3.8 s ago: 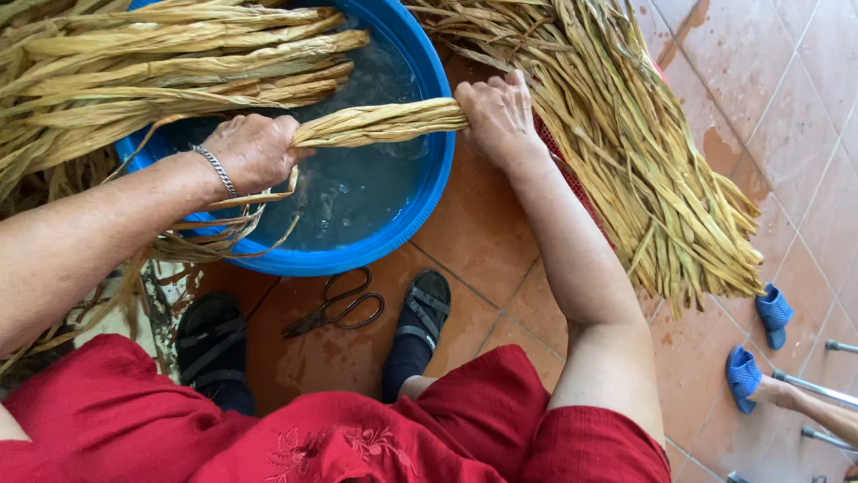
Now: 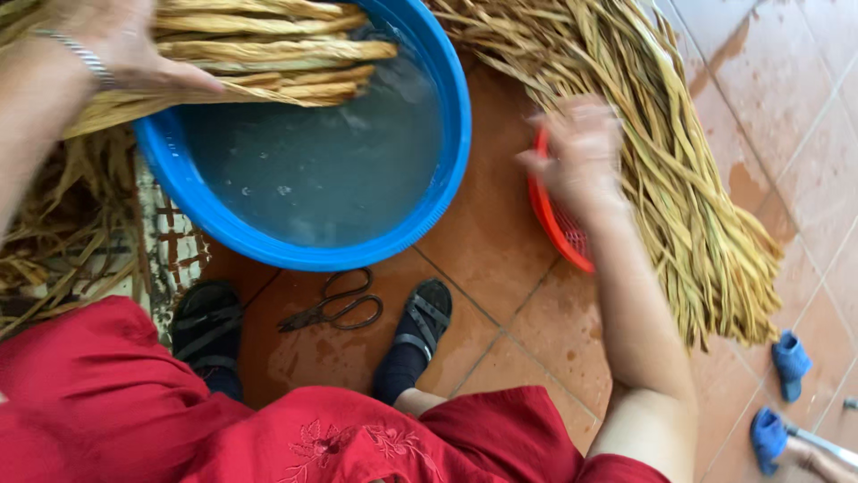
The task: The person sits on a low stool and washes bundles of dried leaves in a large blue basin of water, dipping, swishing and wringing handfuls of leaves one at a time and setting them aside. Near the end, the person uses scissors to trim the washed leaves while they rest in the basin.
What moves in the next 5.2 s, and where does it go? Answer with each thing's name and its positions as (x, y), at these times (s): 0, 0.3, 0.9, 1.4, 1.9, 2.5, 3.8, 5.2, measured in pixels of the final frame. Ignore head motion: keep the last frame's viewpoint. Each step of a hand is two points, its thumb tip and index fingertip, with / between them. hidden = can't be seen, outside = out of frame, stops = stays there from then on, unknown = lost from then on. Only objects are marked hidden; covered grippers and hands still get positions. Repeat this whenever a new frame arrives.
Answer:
large bunch of dried leaves: (201, 64) (219, 99) (237, 138) (237, 107) (202, 67) (219, 83) stops
small handful of dried leaves: hidden hidden hidden hidden hidden (315, 170) (376, 179) (339, 181)
left hand: (210, 105)/(169, 5) (229, 133)/(249, 83) (245, 167)/(248, 121) (234, 108)/(246, 75) (192, 106)/(227, 30) (289, 182)/(290, 180) (263, 222)/(252, 218) (356, 145)/(351, 157)
right hand: (523, 162)/(537, 127) (380, 212)/(372, 175) (326, 137)/(299, 137) (311, 92)/(303, 78) (376, 114)/(376, 111) (345, 136)/(348, 135) (525, 120)/(519, 130) (375, 138)/(359, 124)

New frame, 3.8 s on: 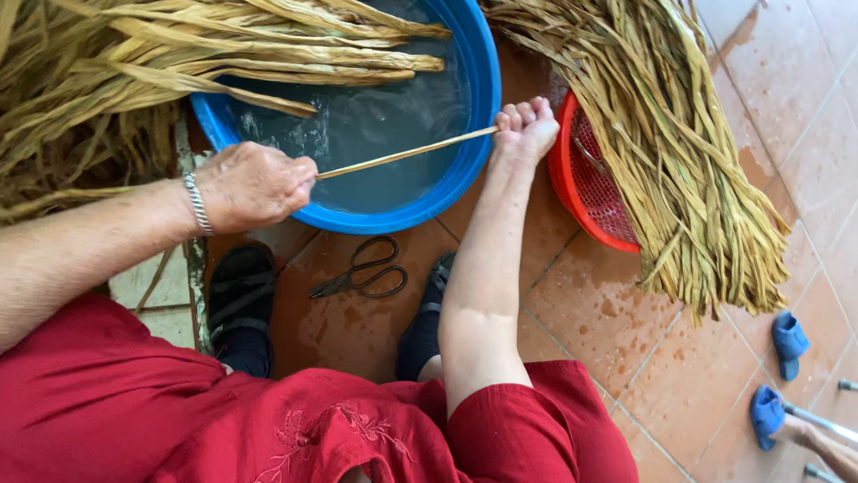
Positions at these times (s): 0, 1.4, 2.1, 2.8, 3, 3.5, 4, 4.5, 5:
small handful of dried leaves: (402, 153) (364, 156) (385, 142) (382, 121) (371, 120) (425, 115) (430, 136) (392, 150) (343, 170)
left hand: (300, 188)/(289, 185) (382, 120)/(376, 133) (405, 132)/(391, 152) (386, 121)/(384, 136) (389, 106)/(381, 130) (369, 143)/(355, 146) (268, 158)/(257, 155) (301, 154)/(329, 108) (298, 172)/(287, 165)
right hand: (544, 100)/(538, 110) (400, 114)/(384, 100) (426, 95)/(390, 102) (420, 82)/(391, 83) (409, 73)/(381, 68) (528, 75)/(526, 75) (629, 118)/(623, 105) (477, 79)/(473, 83) (384, 92)/(386, 106)

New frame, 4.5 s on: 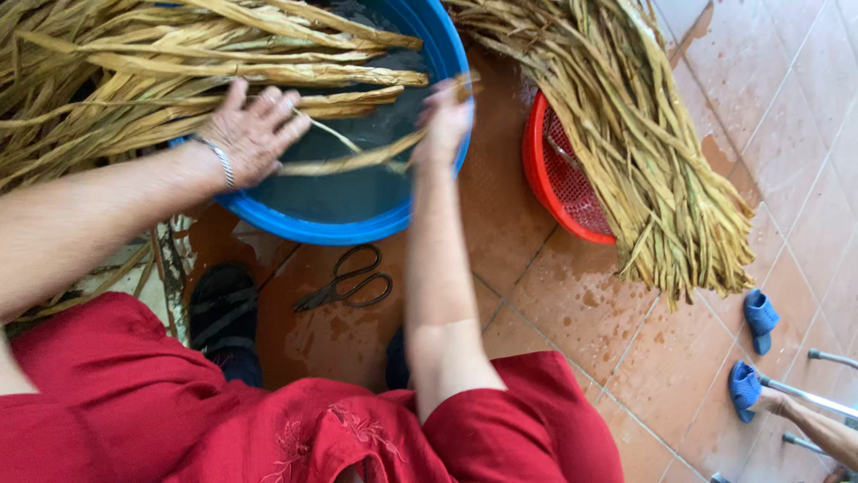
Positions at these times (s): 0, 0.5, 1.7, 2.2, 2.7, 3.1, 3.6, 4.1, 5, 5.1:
small handful of dried leaves: (369, 157) (321, 179) (317, 171) (305, 143) (361, 118) (399, 114) (420, 134) (393, 147) (315, 168) (317, 167)
left hand: (276, 166)/(302, 119) (275, 183)/(263, 177) (365, 122)/(348, 133) (332, 82)/(321, 117) (365, 123)/(356, 134) (362, 127)/(356, 126) (316, 158)/(308, 154) (213, 156)/(210, 148) (285, 159)/(275, 134) (295, 157)/(285, 149)
right hand: (449, 83)/(445, 87) (357, 99)/(360, 113) (384, 87)/(377, 91) (349, 82)/(329, 75) (424, 69)/(414, 73) (502, 61)/(498, 71) (570, 108)/(556, 107) (586, 114)/(570, 111) (326, 117)/(325, 101) (329, 123)/(326, 104)

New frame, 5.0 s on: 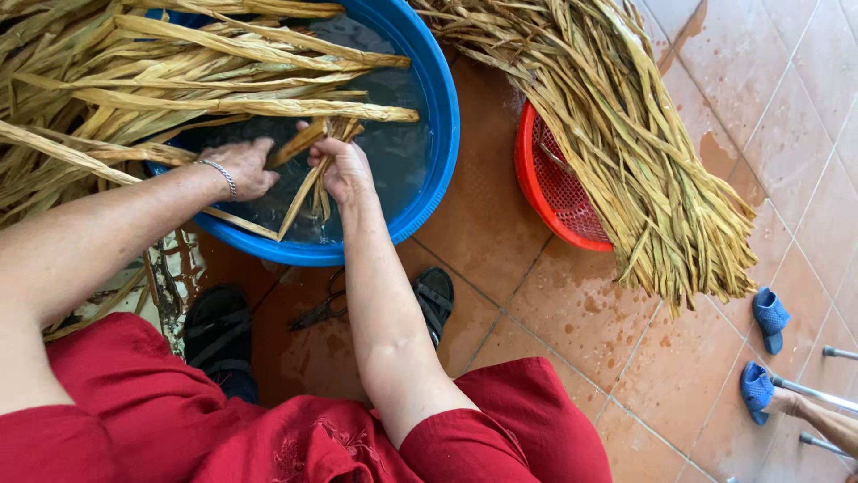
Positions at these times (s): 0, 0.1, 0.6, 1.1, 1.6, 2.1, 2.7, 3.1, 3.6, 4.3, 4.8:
small handful of dried leaves: (308, 185) (310, 184) (328, 192) (324, 170) (319, 158) (358, 123) (411, 149) (394, 161) (325, 194) (350, 193) (347, 177)
left hand: (278, 177)/(268, 152) (288, 175)/(278, 167) (340, 136)/(342, 136) (358, 109)/(353, 129) (352, 114)/(344, 135) (353, 131)/(338, 133) (304, 211)/(297, 204) (241, 194)/(236, 177) (242, 174)/(244, 173) (315, 189)/(293, 177) (348, 118)/(344, 113)
right hand: (316, 135)/(315, 119) (320, 140)/(317, 122) (345, 127)/(344, 123) (367, 108)/(355, 116) (363, 90)/(345, 87) (408, 71)/(399, 73) (556, 105)/(551, 103) (570, 118)/(559, 117) (410, 132)/(398, 144) (371, 121)/(383, 123) (369, 108)/(372, 105)

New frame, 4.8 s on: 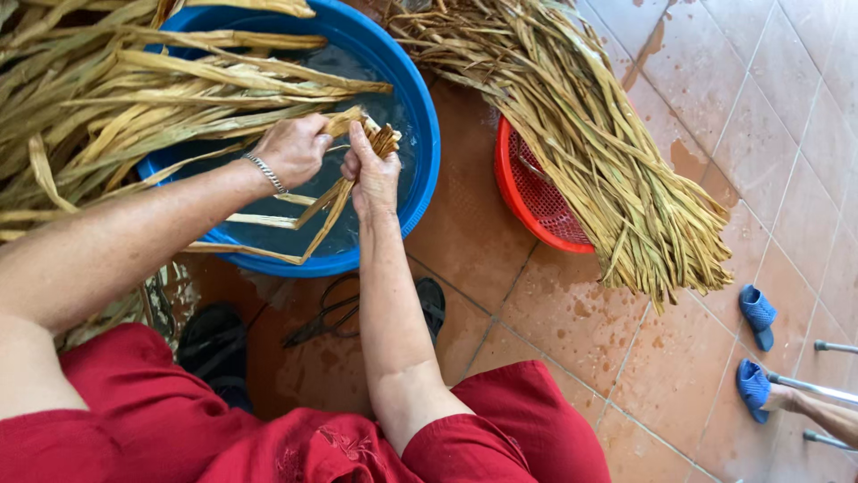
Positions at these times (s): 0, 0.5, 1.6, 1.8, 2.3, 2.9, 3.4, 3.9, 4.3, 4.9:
small handful of dried leaves: (335, 195) (330, 193) (310, 183) (317, 171) (366, 159) (401, 180) (384, 153) (299, 187) (346, 201) (323, 199)
left hand: (334, 139)/(330, 135) (341, 145)/(334, 149) (321, 147)/(311, 171) (324, 163)/(316, 185) (330, 188)/(323, 197) (239, 242)/(229, 241) (271, 236)/(277, 150) (281, 195)/(261, 195) (268, 158)/(259, 152) (318, 154)/(319, 163)
right hand: (353, 129)/(356, 126) (357, 125)/(357, 126) (343, 120)/(331, 118) (356, 114)/(343, 117) (440, 97)/(438, 106) (560, 123)/(558, 133) (521, 93)/(524, 81) (290, 180)/(287, 172) (371, 134)/(374, 139) (328, 144)/(320, 141)

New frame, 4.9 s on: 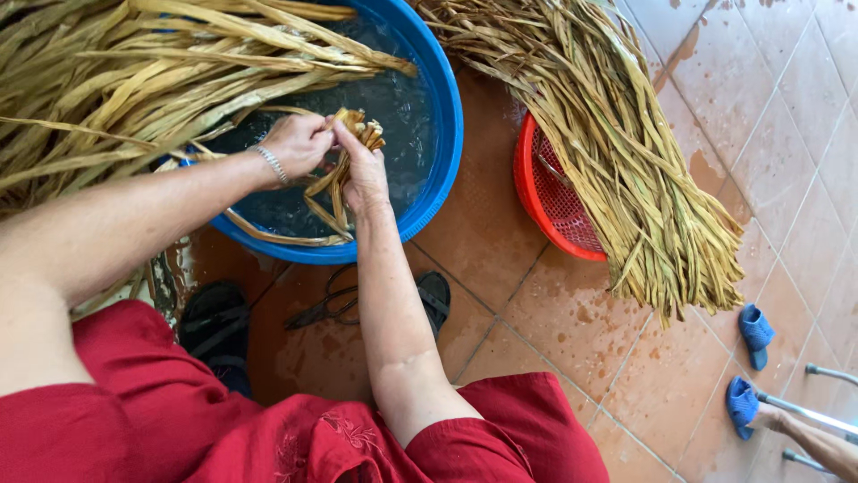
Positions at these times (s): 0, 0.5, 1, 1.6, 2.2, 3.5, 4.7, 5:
small handful of dried leaves: (335, 181) (370, 163) (393, 171) (312, 195) (331, 176) (404, 165) (316, 191) (322, 181)
left hand: (334, 135)/(334, 143) (334, 169)/(326, 170) (264, 216)/(259, 213) (281, 104)/(284, 95) (332, 133)/(329, 134) (334, 189)/(324, 185) (256, 193)/(274, 172) (229, 164)/(239, 162)
right hand: (345, 125)/(337, 121) (436, 113)/(428, 120) (551, 131)/(540, 133) (295, 155)/(299, 152) (345, 123)/(339, 116) (529, 133)/(526, 128) (337, 139)/(346, 135) (356, 130)/(366, 125)

